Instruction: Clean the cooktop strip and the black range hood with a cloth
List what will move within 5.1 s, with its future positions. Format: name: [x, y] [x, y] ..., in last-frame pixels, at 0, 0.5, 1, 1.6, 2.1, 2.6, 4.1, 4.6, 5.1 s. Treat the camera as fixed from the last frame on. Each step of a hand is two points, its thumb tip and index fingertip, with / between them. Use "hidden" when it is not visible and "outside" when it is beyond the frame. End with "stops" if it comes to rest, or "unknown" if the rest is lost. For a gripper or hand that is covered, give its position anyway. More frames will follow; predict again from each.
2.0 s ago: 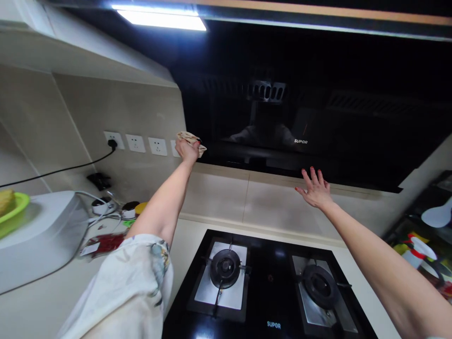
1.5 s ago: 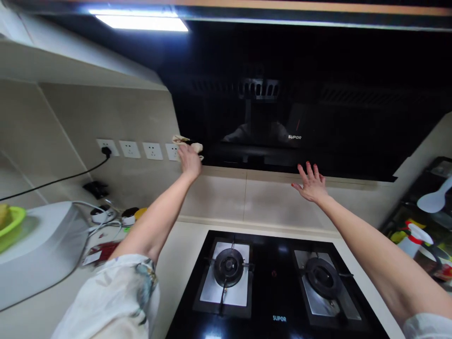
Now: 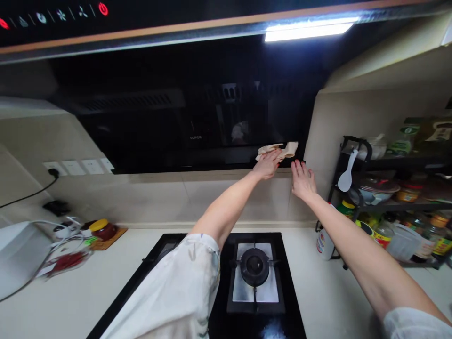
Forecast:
beige cleaning cloth: [278, 152] [178, 152] [247, 124] [239, 120] [232, 116] [152, 120] [266, 148] [279, 155] [253, 153]
left hand: [283, 163]/[285, 157] [180, 145]/[177, 145] [249, 131]/[250, 130] unknown

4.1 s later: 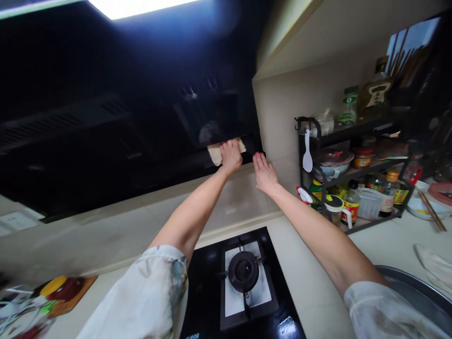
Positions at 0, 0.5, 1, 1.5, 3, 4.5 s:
beige cleaning cloth: [225, 149] [239, 153] [211, 157] [234, 129] [219, 111] [157, 121]
left hand: [246, 151]/[245, 140] [238, 164]/[250, 155] [211, 163]/[215, 153] [188, 155]/[184, 135] [158, 183]/[167, 159] [149, 181]/[144, 150]
right hand: [259, 181]/[251, 157] [262, 179]/[253, 156] [257, 179]/[254, 154] [239, 124]/[238, 118] [200, 91]/[200, 88] [154, 125]/[150, 118]

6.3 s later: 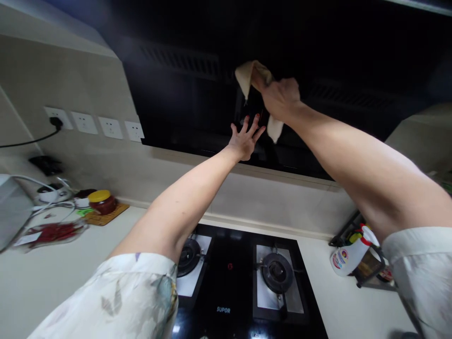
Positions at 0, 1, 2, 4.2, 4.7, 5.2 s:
beige cleaning cloth: [257, 85] [258, 82] [293, 94] hidden hidden [450, 113]
left hand: [255, 154]/[264, 127] [253, 154]/[265, 127] [251, 155]/[264, 127] [252, 155]/[258, 131] [348, 84]/outside [348, 46]/outside
right hand: [258, 93]/[257, 75] [268, 94]/[256, 71] [304, 108]/[301, 91] unknown

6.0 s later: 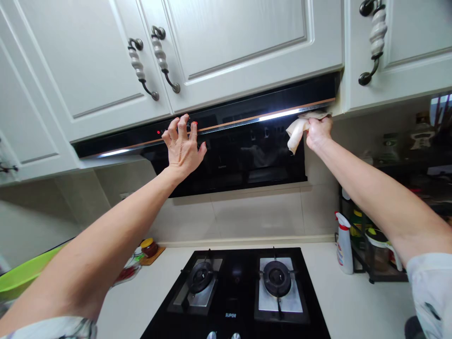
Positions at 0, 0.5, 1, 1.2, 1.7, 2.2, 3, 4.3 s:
beige cleaning cloth: [300, 128] [237, 145] [219, 166] [214, 157] [180, 150] [130, 139] [121, 140] [85, 149]
left hand: [206, 151]/[198, 118] [201, 151]/[202, 121] [208, 149]/[211, 153] [191, 144]/[195, 149] [157, 140]/[161, 141] [145, 134]/[143, 128] [145, 138]/[139, 124] [97, 139]/[89, 140]
right hand: [305, 111]/[308, 116] [245, 131]/[246, 129] [212, 148]/[216, 146] [227, 142]/[226, 141] [215, 141]/[198, 122] [239, 147]/[221, 122] [255, 100]/[253, 73] [238, 92]/[241, 63]

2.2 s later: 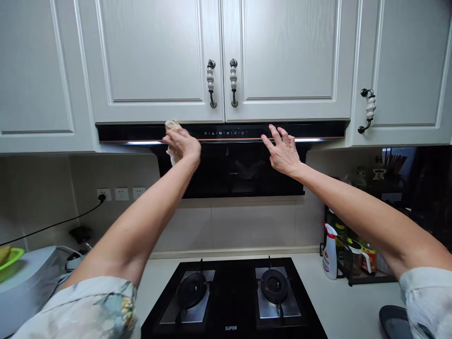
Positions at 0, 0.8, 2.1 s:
beige cleaning cloth: [173, 135] [167, 134] [118, 134]
left hand: [190, 132]/[186, 127] [190, 136]/[185, 123] [137, 128]/[120, 127]
right hand: [272, 157]/[262, 136] [289, 126]/[290, 108] [277, 117]/[283, 99]

